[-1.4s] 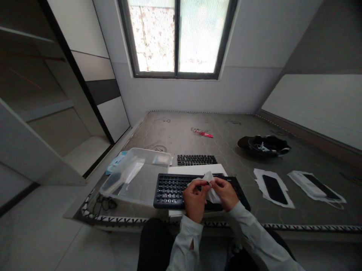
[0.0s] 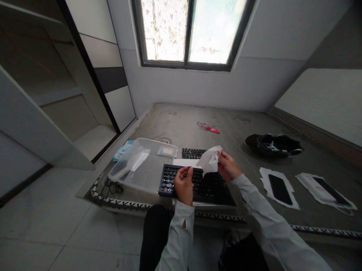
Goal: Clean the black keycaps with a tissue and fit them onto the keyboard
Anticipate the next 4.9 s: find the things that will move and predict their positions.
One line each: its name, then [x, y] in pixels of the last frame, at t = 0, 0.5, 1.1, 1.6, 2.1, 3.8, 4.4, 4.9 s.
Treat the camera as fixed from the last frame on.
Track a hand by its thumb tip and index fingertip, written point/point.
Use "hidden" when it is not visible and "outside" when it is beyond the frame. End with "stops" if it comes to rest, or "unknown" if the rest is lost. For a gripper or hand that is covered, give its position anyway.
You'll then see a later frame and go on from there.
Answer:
white tissue: [209, 160] [195, 169] [197, 164] stops
black keycap: [188, 169] [188, 171] [208, 174] [225, 185] [219, 169] hidden [218, 169] [217, 169]
left hand: [191, 169]/[189, 169] [192, 169]/[190, 169] [210, 177]/[205, 168] [226, 191]/[228, 181] [216, 187]/[221, 183] stops
right hand: [216, 153]/[213, 152] [198, 168]/[195, 168] [215, 176]/[210, 171] [226, 190]/[224, 186] [225, 173]/[222, 172] unknown

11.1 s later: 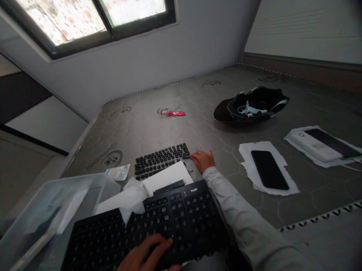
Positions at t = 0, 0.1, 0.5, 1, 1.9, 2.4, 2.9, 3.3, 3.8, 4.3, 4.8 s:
white tissue: [132, 198] [132, 198] [132, 198] [136, 199] [159, 232] [155, 239] [154, 236] [144, 234] [148, 244] [148, 237] [144, 239]
thin metal keycap stabilizer wire: hidden hidden [185, 164] [137, 230] [134, 244] hidden hidden hidden hidden hidden [118, 251]
right hand: [191, 156]/[190, 157] [193, 153]/[192, 154] [184, 162]/[186, 161] [141, 234]/[146, 228] [138, 245]/[144, 240] [134, 246]/[139, 234] [143, 230]/[147, 237] [123, 261]/[129, 237] [134, 241]/[138, 238] [140, 232]/[145, 231] [132, 243]/[140, 242]

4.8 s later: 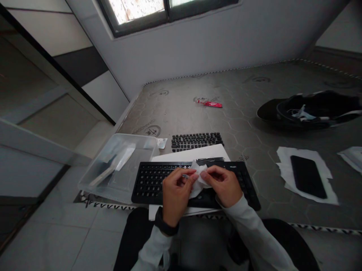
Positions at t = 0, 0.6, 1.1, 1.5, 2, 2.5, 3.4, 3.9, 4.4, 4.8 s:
white tissue: [198, 179] [205, 169] [195, 172] [204, 182] [191, 151] [181, 157] stops
thin metal keycap stabilizer wire: [191, 175] hidden hidden hidden hidden [165, 176] [208, 185] stops
left hand: [195, 175]/[195, 174] [200, 180]/[200, 181] [198, 178]/[198, 179] [209, 193]/[213, 190] [165, 172]/[167, 173] [167, 175]/[169, 175] [206, 186]/[207, 184] [200, 187]/[203, 187] [201, 189]/[200, 188] [202, 190]/[201, 188]
right hand: [201, 173]/[202, 177] [209, 167]/[208, 161] [203, 175]/[199, 170] [202, 185]/[196, 171] [194, 154]/[192, 148] [191, 160]/[186, 154] [213, 188]/[213, 189] [209, 188]/[210, 188] stops

